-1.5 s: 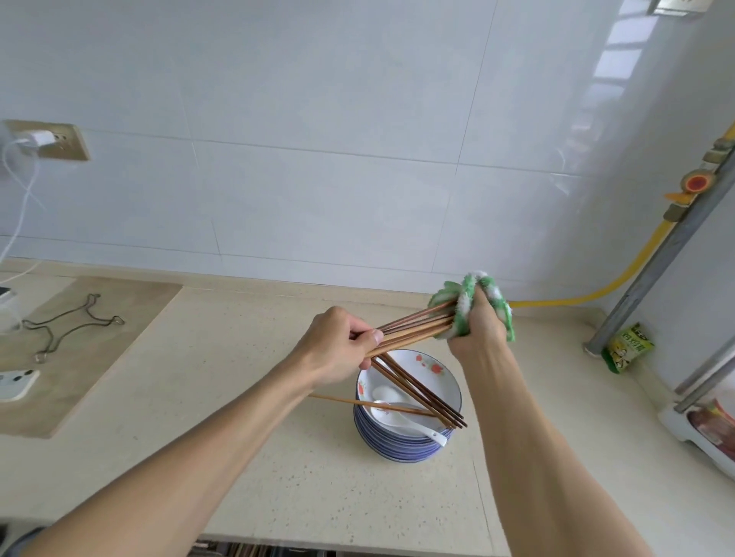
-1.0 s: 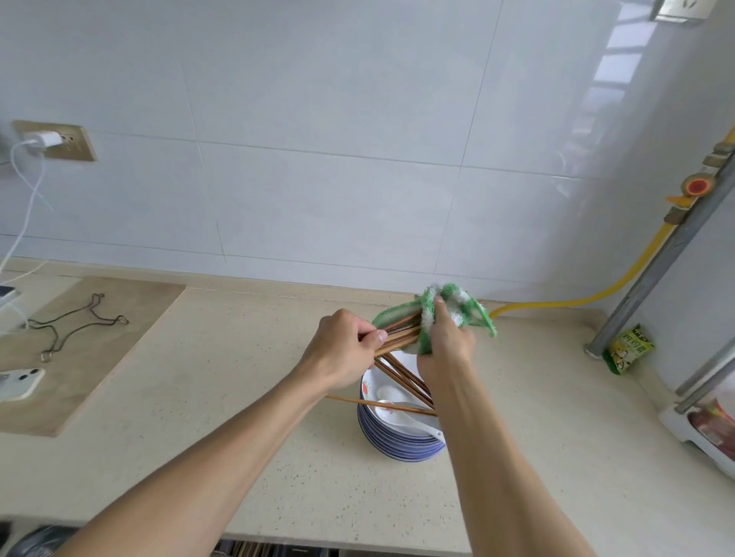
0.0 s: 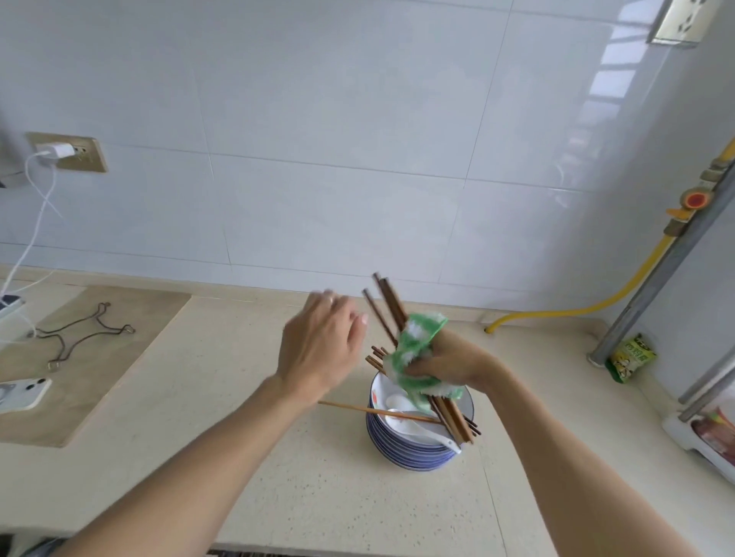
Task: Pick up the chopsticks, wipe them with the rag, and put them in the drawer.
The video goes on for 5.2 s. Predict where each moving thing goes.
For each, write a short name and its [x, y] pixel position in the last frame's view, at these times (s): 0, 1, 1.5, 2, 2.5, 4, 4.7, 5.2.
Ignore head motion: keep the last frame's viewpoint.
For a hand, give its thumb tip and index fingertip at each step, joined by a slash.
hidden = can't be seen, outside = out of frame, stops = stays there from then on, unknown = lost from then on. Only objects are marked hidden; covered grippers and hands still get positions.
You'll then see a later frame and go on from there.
green and white striped rag: [418, 356] [380, 397] [423, 349] [362, 322] [374, 360] [270, 400] [279, 410] [350, 493]
bunch of brown wooden chopsticks: [420, 359] [404, 404] [350, 360] [360, 329] [376, 379] [214, 447] [215, 466] outside
left hand: [361, 309]/[350, 320] [360, 383]/[355, 384] [296, 360]/[281, 376] [330, 358]/[341, 386] [334, 404]/[332, 449] [190, 443]/[162, 493] [193, 464]/[157, 519] [263, 551]/outside
right hand: [405, 372]/[403, 364] [391, 396]/[401, 394] [447, 351]/[439, 338] [339, 327]/[354, 310] [361, 350]/[363, 361] [267, 381]/[266, 392] [270, 386]/[270, 400] [327, 474]/[334, 475]

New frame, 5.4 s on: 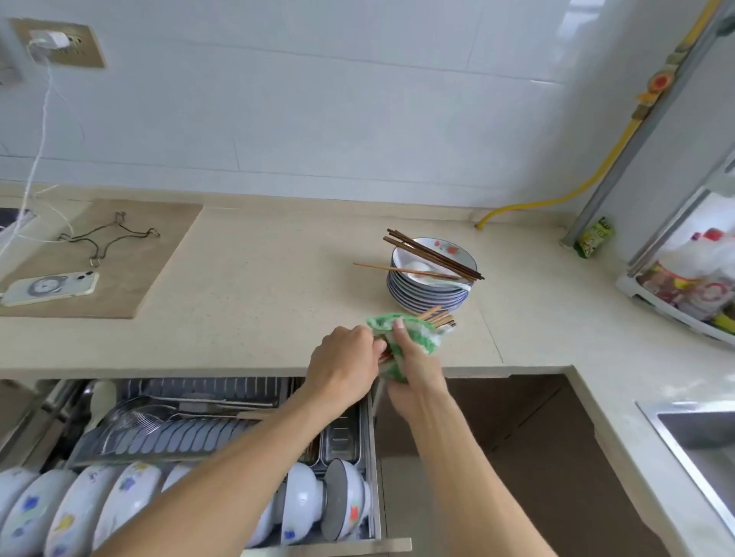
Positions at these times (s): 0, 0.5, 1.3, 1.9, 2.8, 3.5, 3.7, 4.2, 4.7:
green and white striped rag: [404, 336] [440, 432] [392, 432] [433, 417] outside outside outside hidden hidden
bunch of brown wooden chopsticks: [407, 338] [356, 436] [338, 406] [346, 406] hidden hidden hidden hidden hidden
left hand: [380, 334]/[366, 356] [333, 432]/[323, 459] [337, 421]/[331, 426] [396, 440]/[403, 398] outside outside outside outside outside
right hand: [389, 325]/[386, 335] [429, 419]/[436, 429] [385, 423]/[388, 424] [434, 416]/[430, 412] outside outside outside outside outside

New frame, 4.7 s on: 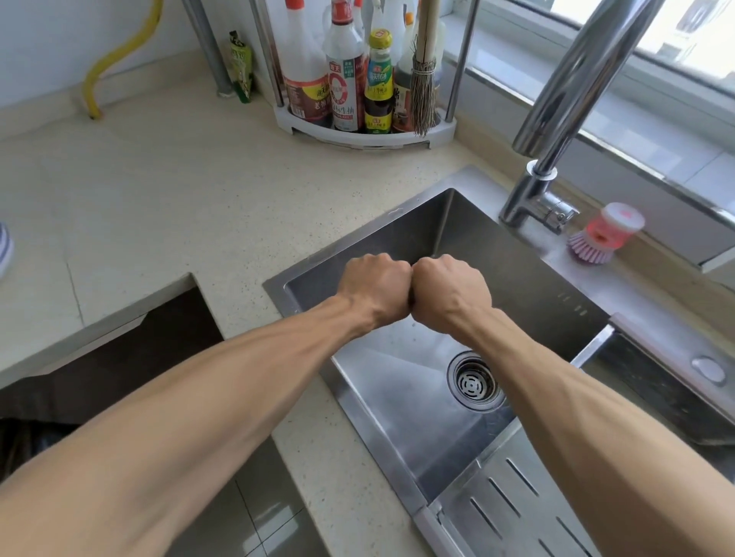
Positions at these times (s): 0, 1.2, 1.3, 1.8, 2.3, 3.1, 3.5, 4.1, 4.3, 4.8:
green and white striped rag: hidden [339, 251] [307, 244] outside outside outside outside outside outside outside
left hand: [401, 288]/[401, 290] [320, 256]/[308, 240] [280, 242]/[276, 246] outside outside outside outside outside outside outside
right hand: [430, 297]/[422, 295] [353, 249]/[354, 220] [330, 252]/[326, 220] outside outside outside outside outside outside outside

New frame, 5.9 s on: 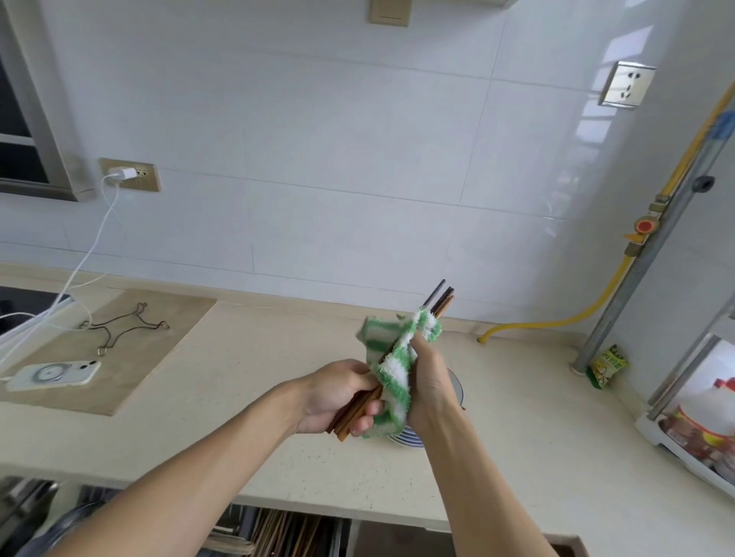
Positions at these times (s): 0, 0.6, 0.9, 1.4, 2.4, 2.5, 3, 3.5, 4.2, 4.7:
green and white striped rag: [396, 358] [383, 343] [411, 333] [384, 341] [398, 338] [424, 342] [404, 337] [442, 334] [439, 331] [398, 328]
bunch of dark wooden chopsticks: [389, 362] [393, 340] [369, 356] [386, 336] [394, 349] [387, 360] [401, 346] [404, 360] [402, 355] [404, 336]
left hand: [389, 380]/[392, 398] [351, 353]/[344, 385] [348, 356]/[327, 383] [349, 352]/[337, 375] [366, 353]/[359, 376] [367, 352]/[353, 386] [382, 352]/[363, 381] [385, 361]/[380, 382] [383, 351]/[370, 375] [378, 342]/[370, 366]
right hand: [399, 330]/[377, 342] [395, 314]/[385, 326] [415, 316]/[402, 319] [412, 313]/[381, 320] [404, 316]/[394, 330] [422, 311]/[414, 320] [411, 317]/[404, 326] [451, 312]/[434, 320] [448, 312]/[439, 321] [401, 315]/[396, 320]

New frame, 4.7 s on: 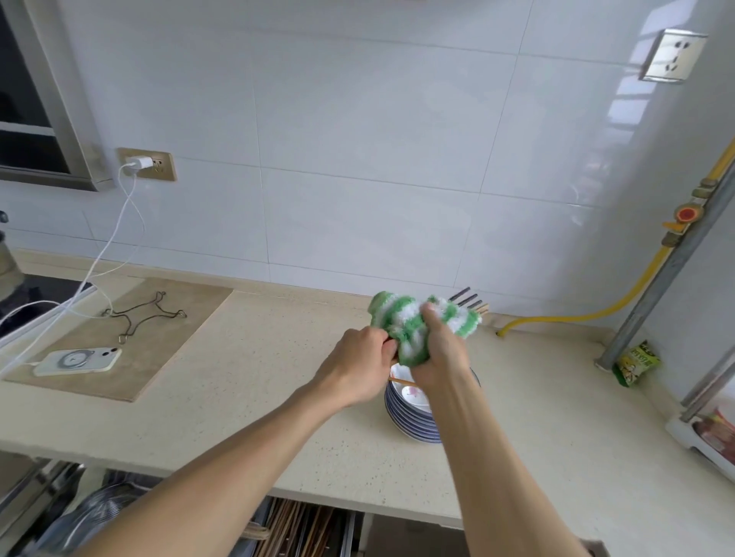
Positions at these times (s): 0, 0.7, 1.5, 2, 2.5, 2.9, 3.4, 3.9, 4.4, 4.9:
green and white striped rag: [413, 323] [423, 405] [445, 415] [427, 397] [443, 390] [395, 385] [363, 378] [395, 373] [413, 381] [339, 428]
bunch of dark wooden chopsticks: [419, 332] [434, 398] [444, 397] [393, 370] [371, 372] [371, 373] [358, 347] [395, 372] [378, 413] [340, 429]
left hand: [392, 338]/[383, 363] [379, 310]/[370, 307] [409, 377]/[385, 388] [369, 364]/[349, 377] [333, 365]/[313, 382] [346, 371]/[338, 379] [329, 374]/[331, 395] [359, 398]/[361, 424] [354, 432]/[356, 469] [305, 447]/[298, 482]
right hand: [417, 309]/[411, 314] [406, 399]/[408, 400] [411, 409]/[417, 404] [421, 391]/[435, 390] [421, 387]/[435, 379] [390, 376]/[394, 372] [358, 339]/[359, 340] [403, 339]/[400, 353] [415, 347]/[406, 356] [332, 393]/[329, 410]

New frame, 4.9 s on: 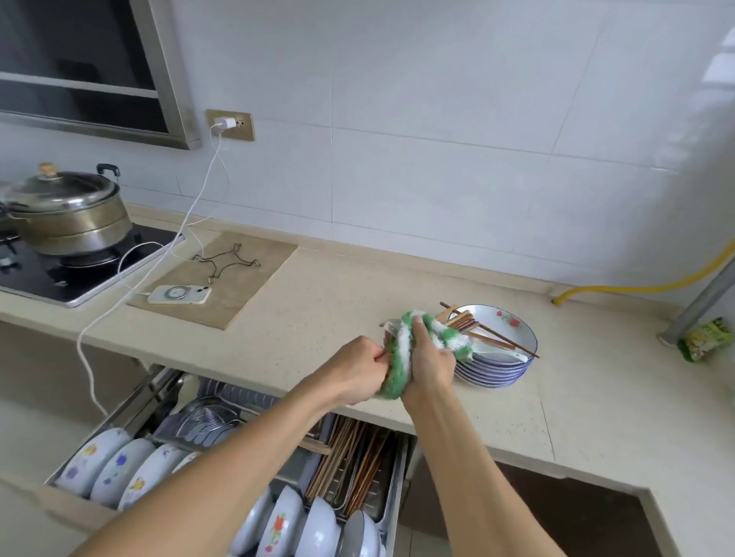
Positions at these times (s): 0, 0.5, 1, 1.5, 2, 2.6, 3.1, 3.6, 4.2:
green and white striped rag: [416, 348] [400, 359] [427, 424] [414, 496] [417, 500] [415, 458] [465, 413] [546, 409] [548, 400]
bunch of dark wooden chopsticks: [419, 347] [355, 374] [351, 420] [350, 456] [369, 463] hidden hidden hidden hidden
pair of wooden chopsticks, light and dark: [488, 333] [488, 333] [488, 333] [488, 333] [488, 333] [488, 333] [488, 333] [488, 333] [470, 330]
left hand: [391, 356]/[387, 381] [335, 376]/[323, 402] [318, 421]/[304, 444] [336, 466]/[333, 476] [364, 481]/[362, 481] [407, 449]/[406, 446] [479, 371]/[491, 378] [477, 329]/[495, 320] [476, 321]/[484, 327]
right hand: [411, 319]/[407, 333] [408, 330]/[400, 346] [439, 395]/[436, 415] [409, 466]/[409, 483] [409, 469]/[411, 487] [415, 429]/[406, 442] [483, 392]/[490, 365] [549, 380]/[551, 381] [548, 376]/[555, 376]

